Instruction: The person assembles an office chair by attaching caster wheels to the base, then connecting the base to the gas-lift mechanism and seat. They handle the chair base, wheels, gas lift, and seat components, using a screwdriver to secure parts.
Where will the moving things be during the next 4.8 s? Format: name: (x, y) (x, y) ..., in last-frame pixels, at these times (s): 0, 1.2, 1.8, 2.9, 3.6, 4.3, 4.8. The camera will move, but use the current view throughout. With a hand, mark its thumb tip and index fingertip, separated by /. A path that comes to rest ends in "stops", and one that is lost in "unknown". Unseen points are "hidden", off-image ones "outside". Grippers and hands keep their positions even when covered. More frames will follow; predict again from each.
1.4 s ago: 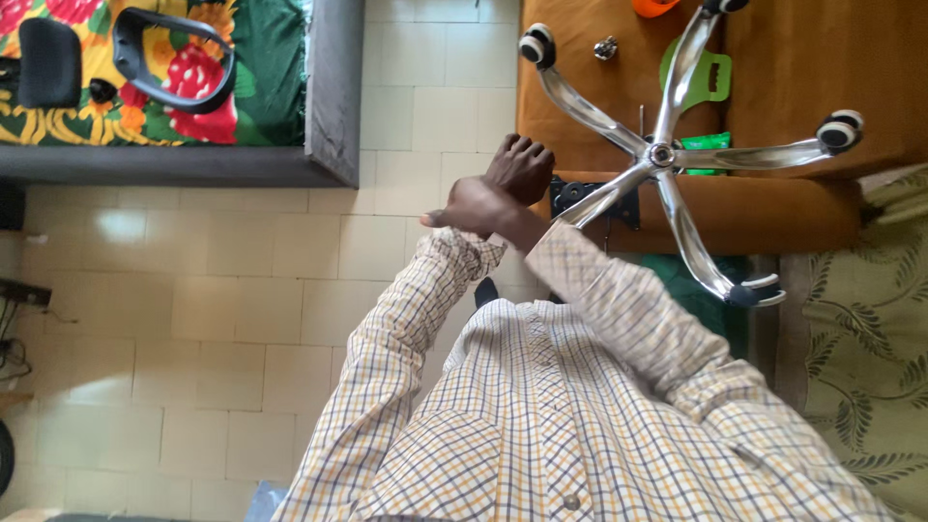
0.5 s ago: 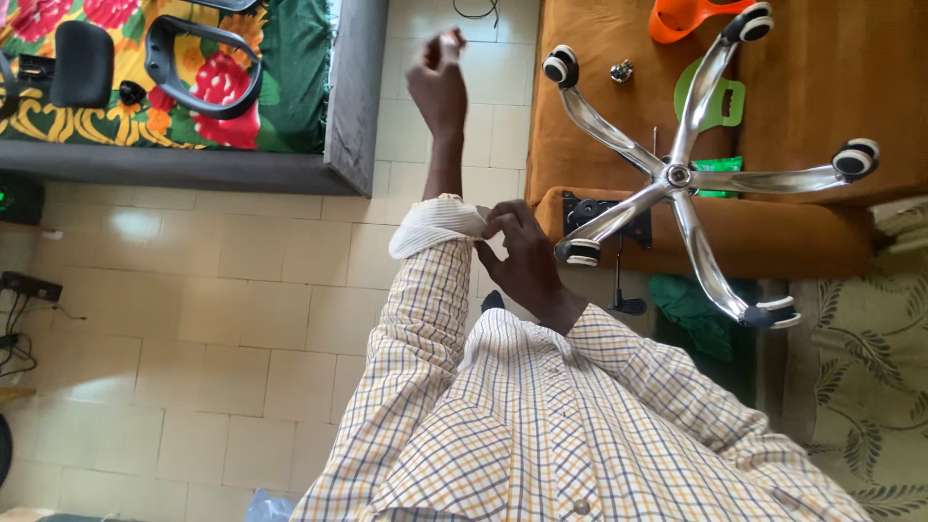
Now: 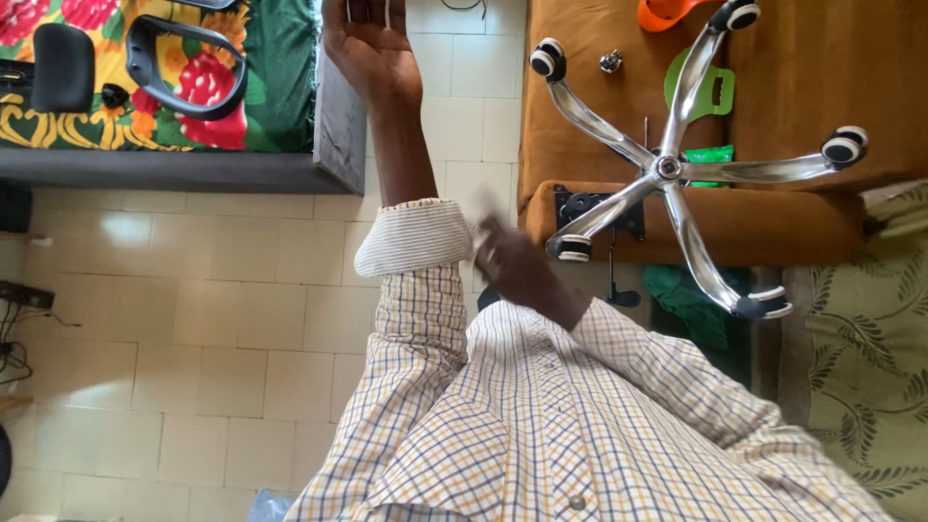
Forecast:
chrome five-leg chair base with casters, gas lift and black seat plate: (668, 168) (668, 168) (668, 168) (668, 168) (668, 168) (668, 168) (644, 162)
left hand: (331, 2)/outside (663, 280)/(647, 237) (634, 319)/(677, 288) (644, 318)/(649, 302) (658, 339)/(655, 323) (502, 235)/(510, 235) (561, 231)/(580, 240)
right hand: (470, 273)/(471, 253) (690, 56)/(653, 48) (634, 81)/(626, 84) (637, 94)/(630, 91) (622, 139)/(619, 137) (575, 260)/(575, 226) (539, 286)/(545, 220)

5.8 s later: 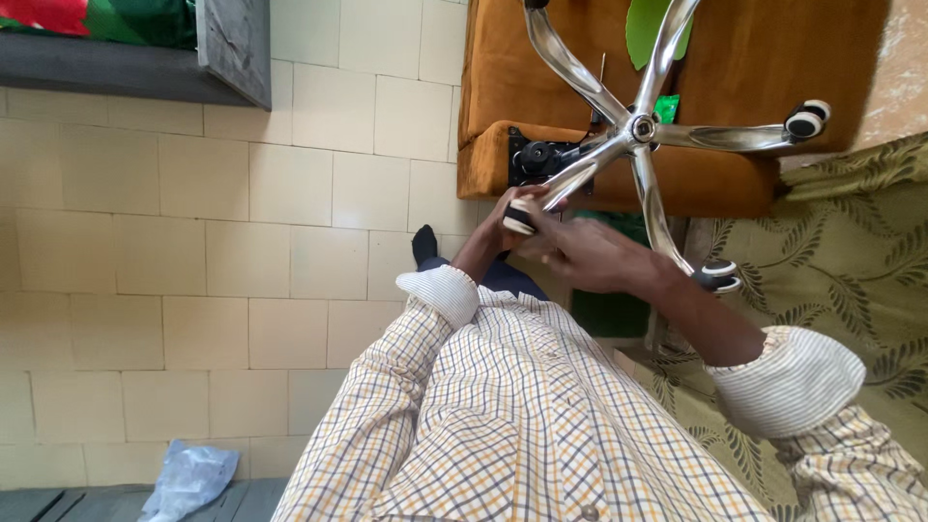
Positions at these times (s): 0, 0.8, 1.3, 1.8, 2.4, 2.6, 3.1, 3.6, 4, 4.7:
chrome five-leg chair base with casters, gas lift and black seat plate: (642, 129) (640, 136) (653, 134) (664, 144) (688, 142) (679, 150) (667, 144) (777, 182) (710, 152) (722, 150)
left hand: (539, 194)/(558, 200) (544, 190)/(560, 199) (544, 195)/(556, 204) (538, 207)/(551, 212) (522, 192)/(537, 188) (511, 196)/(526, 191) (482, 199)/(502, 195) (672, 286)/(658, 249) (691, 238)/(671, 203) (660, 265)/(672, 211)
right hand: (555, 262)/(528, 193) (534, 255)/(550, 214) (522, 238)/(536, 193) (523, 264)/(533, 219) (709, 292)/(728, 256) (678, 307)/(700, 278) (717, 313)/(730, 261) (739, 309)/(736, 281) (739, 308)/(734, 284) (810, 167)/(782, 147)

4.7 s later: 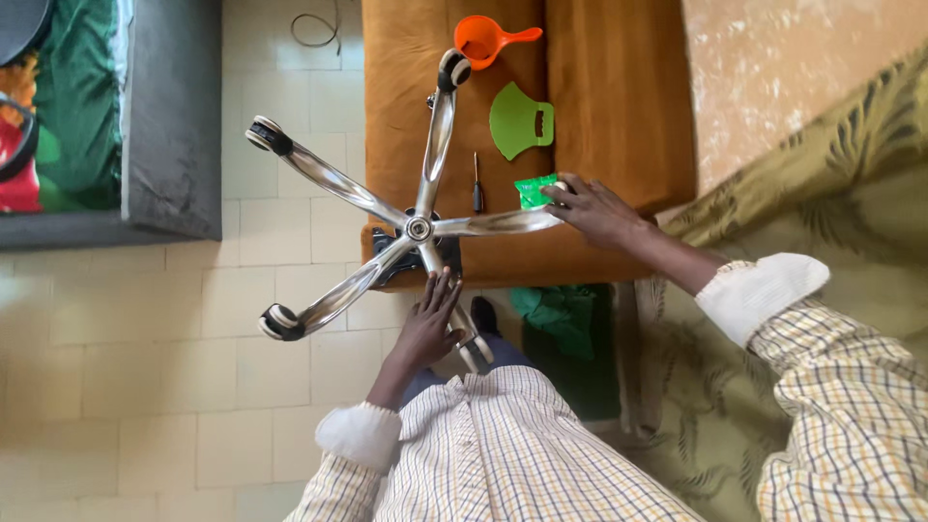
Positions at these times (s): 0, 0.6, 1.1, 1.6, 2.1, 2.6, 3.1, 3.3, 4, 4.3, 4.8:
chrome five-leg chair base with casters, gas lift and black seat plate: (419, 228) (437, 209) (437, 218) (437, 216) (439, 225) (427, 221) (412, 222) (413, 231) (418, 229) (411, 229) (400, 220)
left hand: (464, 335)/(459, 280) (481, 306)/(475, 265) (480, 307)/(474, 275) (480, 305)/(475, 277) (483, 304)/(479, 280) (443, 307)/(442, 279) (357, 276)/(359, 258) (372, 246)/(362, 231) (406, 234)/(395, 228) (397, 220)/(379, 196) (161, 384)/(151, 369)
right hand: (579, 219)/(544, 204) (589, 203)/(558, 141) (595, 197)/(560, 149) (586, 201)/(555, 156) (569, 174)/(570, 145) (455, 236)/(461, 216) (442, 240)/(451, 226) (436, 248)/(446, 234) (431, 254)/(446, 238) (428, 268)/(451, 255) (406, 321)/(432, 317)

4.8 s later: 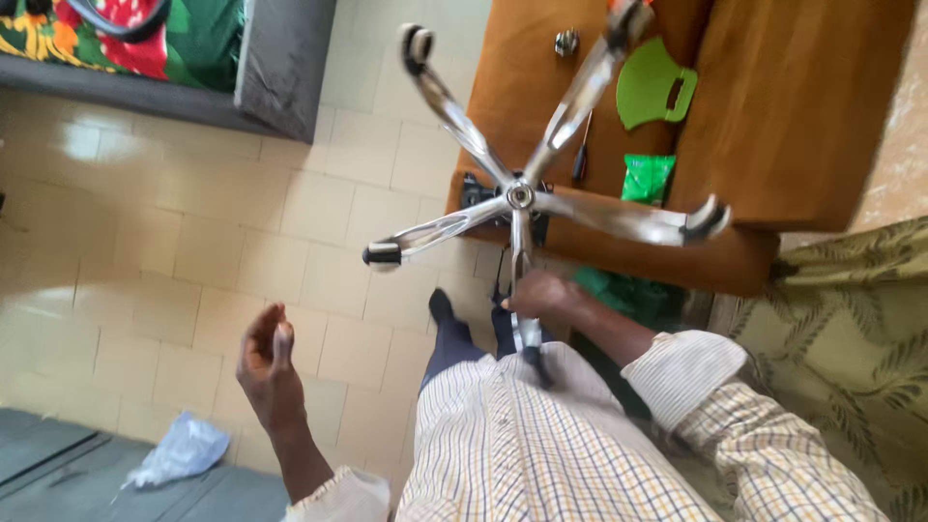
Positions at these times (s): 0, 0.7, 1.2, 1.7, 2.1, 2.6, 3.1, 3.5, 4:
chrome five-leg chair base with casters, gas lift and black seat plate: (521, 194) (514, 176) (516, 186) (520, 177) (516, 186) (528, 182) (518, 192) (524, 182) (537, 187)
left hand: (285, 321)/(275, 303) (446, 325)/(438, 271) (453, 278)/(444, 230) (446, 277)/(436, 236) (455, 280)/(444, 241) (483, 295)/(447, 252) (491, 317)/(463, 275) (485, 319)/(467, 286) (477, 293)/(486, 288)
right hand: (505, 301)/(529, 302) (521, 186)/(516, 168) (547, 289)/(569, 242) (531, 219)/(547, 184) (569, 231)/(590, 200) (536, 282)/(562, 242) (618, 312)/(632, 273) (657, 323)/(690, 263) (646, 320)/(660, 272)

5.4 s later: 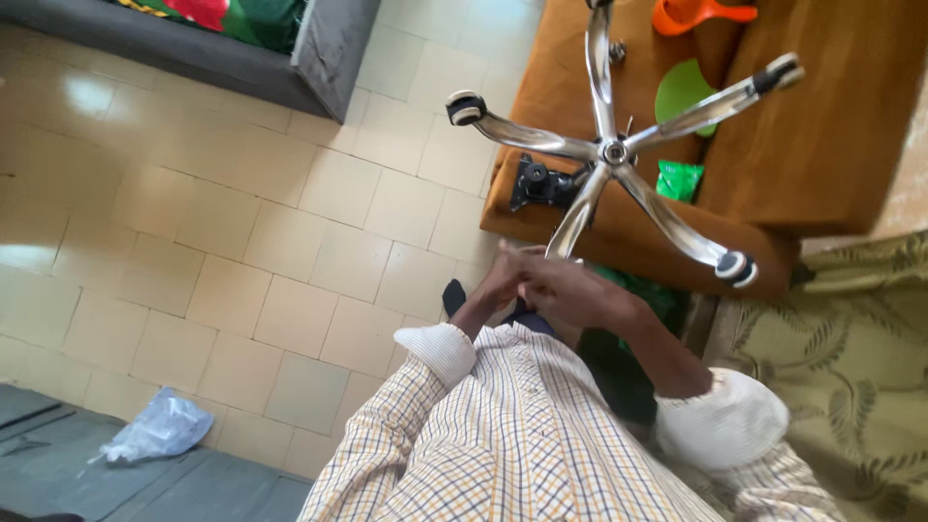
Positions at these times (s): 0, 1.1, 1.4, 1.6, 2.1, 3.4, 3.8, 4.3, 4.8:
chrome five-leg chair base with casters, gas lift and black seat plate: (613, 151) (642, 236) (652, 234) (656, 229) (659, 219) (651, 212) (651, 208) (629, 201) (620, 180)
left hand: (543, 260)/(547, 247) (572, 345)/(552, 325) (575, 339)/(554, 320) (580, 335)/(558, 318) (589, 329)/(565, 313) (576, 323)/(555, 306) (577, 319)/(555, 303) (569, 315)/(548, 297) (560, 299)/(544, 280)
right hand: (522, 284)/(506, 238) (506, 212)/(465, 203) (517, 221)/(465, 191) (522, 203)/(475, 186) (529, 181)/(489, 164) (641, 60)/(621, 50) (665, 51)/(656, 50) (675, 22)/(652, 7) (824, 127)/(799, 93)

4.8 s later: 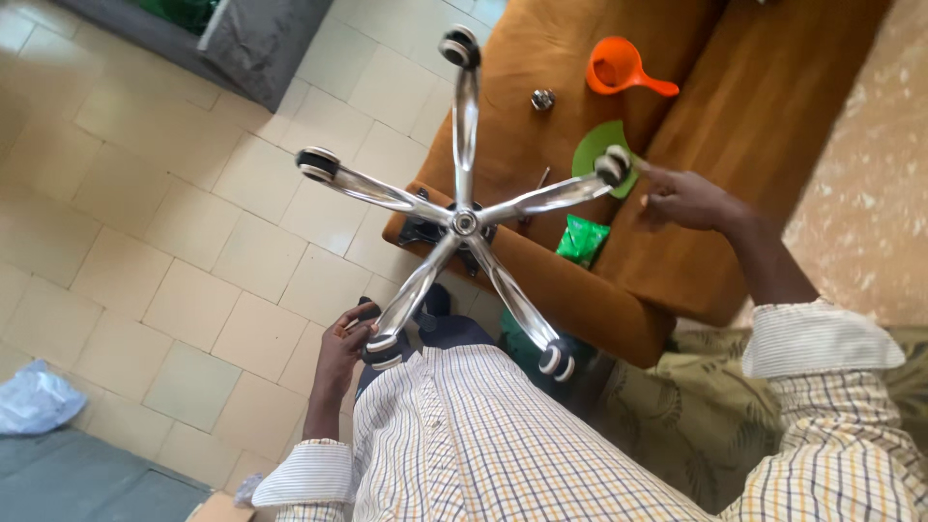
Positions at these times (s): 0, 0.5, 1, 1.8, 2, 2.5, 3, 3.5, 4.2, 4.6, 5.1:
chrome five-leg chair base with casters, gas lift and black seat plate: (464, 222) (469, 223) (470, 222) (475, 240) (486, 270) (457, 297) (361, 226) (186, 200) (119, 227) (128, 239) (92, 215)
left hand: (373, 329)/(371, 308) (376, 325)/(375, 302) (378, 322)/(377, 301) (385, 307)/(409, 311) (416, 297)/(439, 307) (443, 235)/(455, 249) (335, 173)/(308, 147) (198, 179)/(168, 163) (122, 223)/(80, 191) (137, 225)/(135, 210) (126, 216)/(75, 182)
right hand: (647, 203)/(636, 165) (642, 188)/(638, 132) (616, 207)/(615, 176) (461, 216)/(478, 222) (467, 239)/(485, 246) (438, 265)/(464, 262) (403, 264)/(429, 227) (422, 308)/(435, 293) (183, 129)/(131, 87) outside (82, 134)/(71, 98)

